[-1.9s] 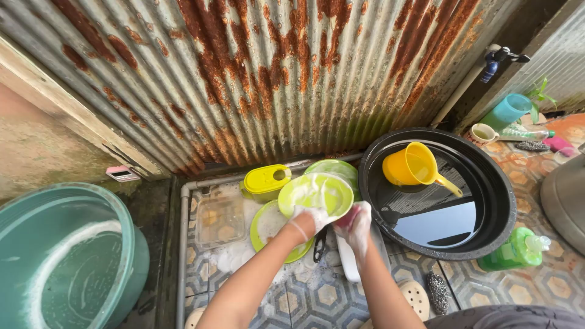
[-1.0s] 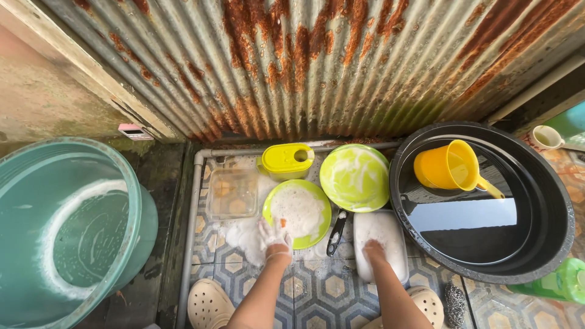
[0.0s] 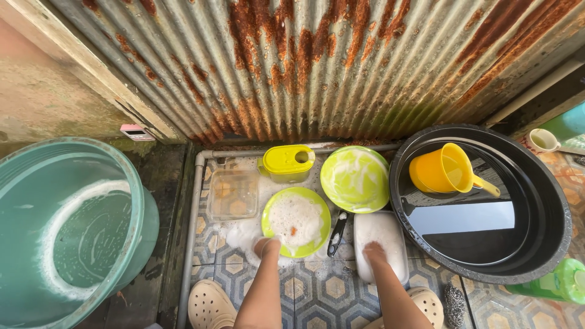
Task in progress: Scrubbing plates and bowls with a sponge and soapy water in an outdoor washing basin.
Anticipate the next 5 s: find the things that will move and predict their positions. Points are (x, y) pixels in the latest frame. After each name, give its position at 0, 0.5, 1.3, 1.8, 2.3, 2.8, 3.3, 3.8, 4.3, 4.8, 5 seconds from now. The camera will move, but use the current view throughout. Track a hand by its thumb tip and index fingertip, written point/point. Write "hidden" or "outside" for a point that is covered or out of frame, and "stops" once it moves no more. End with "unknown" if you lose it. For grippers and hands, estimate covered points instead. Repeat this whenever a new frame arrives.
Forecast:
lime green plastic plate: (296, 221) (286, 222) (312, 191) (318, 189) (322, 196) (344, 206) (347, 207) (322, 188) (306, 196) (308, 183) (310, 194)
foamy pink sponge: (377, 241) hidden hidden (308, 219) (347, 195) (352, 164) (325, 175) (306, 226) (328, 223) (318, 215) (313, 231)
left hand: (275, 233)/(268, 239) (270, 229)/(267, 231) (268, 200)/(271, 203) (268, 206)/(287, 195) (276, 208)/(293, 195) (294, 211)/(308, 203) (296, 211)/(306, 199) (275, 202)/(295, 194) (258, 203)/(272, 189) (274, 204)/(288, 194) (262, 205)/(281, 197)
right hand: (365, 248)/(367, 244) (370, 241)/(372, 237) (285, 215)/(290, 186) (312, 242)/(300, 210) (327, 211)/(325, 198) (346, 187)/(336, 172) (321, 198)/(309, 171) (304, 247)/(289, 228) (321, 240)/(307, 224) (305, 242)/(299, 209) (313, 256)/(299, 242)

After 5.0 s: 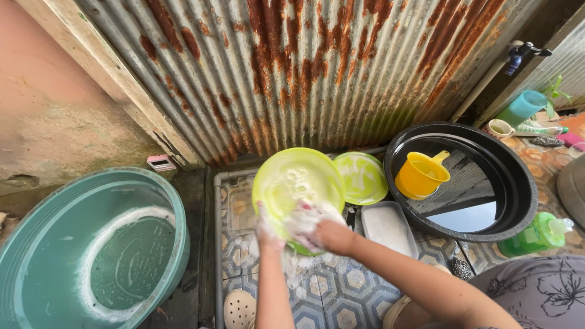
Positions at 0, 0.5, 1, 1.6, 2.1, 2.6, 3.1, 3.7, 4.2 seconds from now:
lime green plastic plate: (298, 191) (292, 192) (301, 180) (290, 196) (289, 187) (300, 186) (302, 187) (314, 194) (323, 198)
foamy pink sponge: (304, 219) (318, 209) (301, 214) (318, 212) (313, 203) (295, 221) (298, 209) (320, 166) (329, 155)
left hand: (258, 204)/(274, 198) (251, 203)/(266, 194) (280, 200)/(291, 199) (251, 201)/(262, 192) (255, 205)/(270, 194) (267, 207)/(284, 193) (262, 204)/(279, 191) (273, 203)/(286, 191) (280, 200)/(294, 190)
right hand: (308, 240)/(294, 230) (316, 230)/(306, 221) (310, 224)/(307, 220) (311, 229)/(299, 215) (314, 225)/(305, 218) (303, 241)/(299, 229) (295, 235)/(281, 207) (303, 187)/(302, 156) (311, 176)/(314, 148)

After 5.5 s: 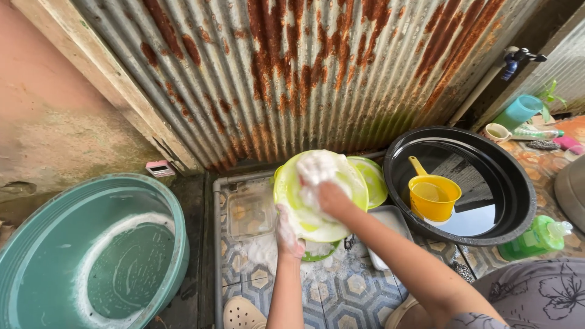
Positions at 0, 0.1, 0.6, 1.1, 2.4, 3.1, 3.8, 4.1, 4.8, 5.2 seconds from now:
lime green plastic plate: (320, 196) (320, 196) (324, 200) (323, 197) (311, 204) (324, 208) (308, 192) (291, 194) (319, 204) (317, 199)
foamy pink sponge: (314, 171) (292, 203) (291, 194) (293, 197) (337, 189) (327, 160) (294, 198) (320, 193) (320, 156) (330, 161)
left hand: (277, 206)/(292, 195) (271, 207)/(280, 188) (280, 210)/(293, 202) (276, 206)/(290, 195) (271, 201)/(269, 198) (305, 207)/(310, 199) (277, 210)/(280, 194) (266, 201)/(277, 189) (321, 216)/(316, 201) (315, 212)/(312, 200)
right hand: (310, 196)/(305, 180) (299, 215)/(292, 194) (300, 205)/(295, 194) (295, 218)/(289, 203) (320, 201)/(301, 181) (308, 163)/(317, 163) (287, 212)/(281, 190) (311, 198)/(310, 179) (304, 167)/(294, 157) (316, 161)/(310, 153)

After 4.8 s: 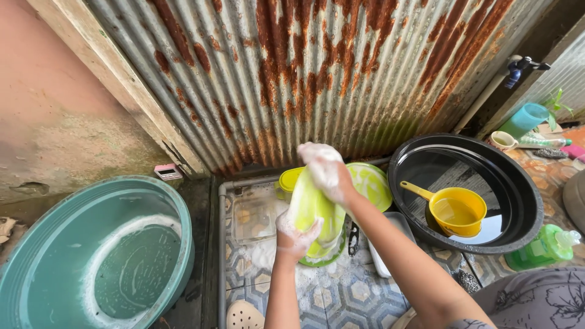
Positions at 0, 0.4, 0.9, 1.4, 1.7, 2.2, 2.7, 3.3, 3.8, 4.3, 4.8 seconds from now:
lime green plastic plate: (318, 208) (316, 204) (325, 213) (297, 199) (318, 207) (293, 192) (308, 208) (305, 198) (309, 197) (306, 191) (317, 191)
foamy pink sponge: (319, 161) (329, 165) (299, 182) (329, 194) (292, 184) (287, 217) (348, 181) (308, 204) (323, 173) (300, 202) (298, 212)
left hand: (320, 220)/(315, 205) (314, 217)/(312, 204) (322, 220)/(313, 206) (260, 208)/(268, 196) (277, 206)/(286, 195) (256, 216)/(271, 202) (264, 210)/(275, 200) (263, 209)/(279, 196) (267, 208)/(287, 194) (266, 212)/(284, 208) (271, 208)/(283, 205)
right hand: (302, 172)/(293, 162) (315, 166)/(309, 157) (298, 193)/(305, 182) (319, 197)/(320, 195) (283, 203)/(282, 195) (281, 231)/(279, 211) (329, 178)/(310, 162) (300, 230)/(293, 214) (313, 213)/(311, 197) (295, 237)/(278, 210) (301, 245)/(288, 219)

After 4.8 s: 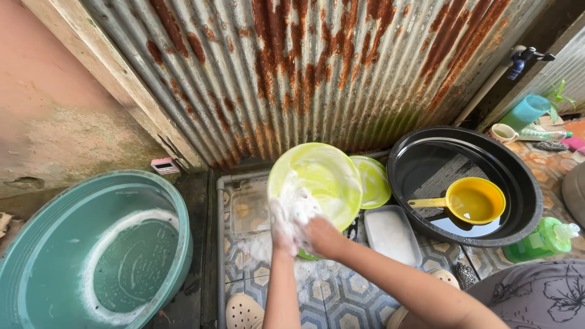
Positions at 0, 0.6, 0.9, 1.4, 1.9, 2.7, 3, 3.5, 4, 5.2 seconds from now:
lime green plastic plate: (314, 187) (291, 195) (299, 194) (288, 194) (289, 185) (294, 183) (291, 195) (291, 189) (303, 188) (315, 197)
foamy pink sponge: (295, 208) (321, 210) (307, 220) (318, 207) (311, 205) (314, 207) (320, 212) (319, 206) (300, 218) (311, 186)
left hand: (269, 205)/(281, 201) (251, 206)/(267, 193) (259, 204)/(273, 195) (247, 205)/(264, 195) (263, 206)/(276, 195) (264, 203)/(279, 192) (250, 204)/(263, 194) (256, 207)/(273, 193) (262, 206)/(277, 196) (272, 207)/(285, 195)
right hand: (299, 241)/(286, 215) (312, 226)/(301, 217) (309, 236)/(296, 221) (310, 226)/(302, 219) (308, 229)/(297, 219) (308, 231)/(298, 219) (315, 233)/(300, 221) (314, 233)/(298, 217) (303, 241)/(293, 218) (300, 214)/(298, 199)

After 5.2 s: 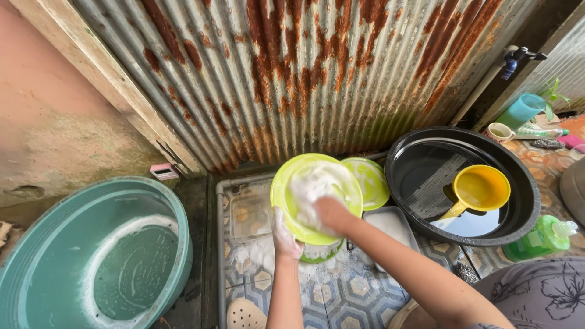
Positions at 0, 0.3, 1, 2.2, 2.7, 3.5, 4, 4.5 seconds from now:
lime green plastic plate: (316, 198) (315, 199) (311, 197) (313, 195) (314, 196) (334, 210) (306, 206) (334, 210)
foamy pink sponge: (313, 187) (322, 179) (293, 213) (300, 207) (296, 216) (315, 176) (335, 190) (306, 202)
left hand: (274, 208)/(287, 196) (275, 207)/(289, 194) (270, 209)/(286, 198) (268, 208)/(285, 195) (269, 207)/(292, 201) (289, 207)/(303, 198) (270, 212)/(269, 206) (302, 214)/(296, 201)
right hand: (301, 215)/(300, 200) (307, 214)/(307, 188) (290, 230)/(278, 203) (296, 224)/(302, 215) (297, 227)/(285, 201) (303, 201)/(299, 168) (318, 204)/(303, 183) (295, 213)/(291, 202)

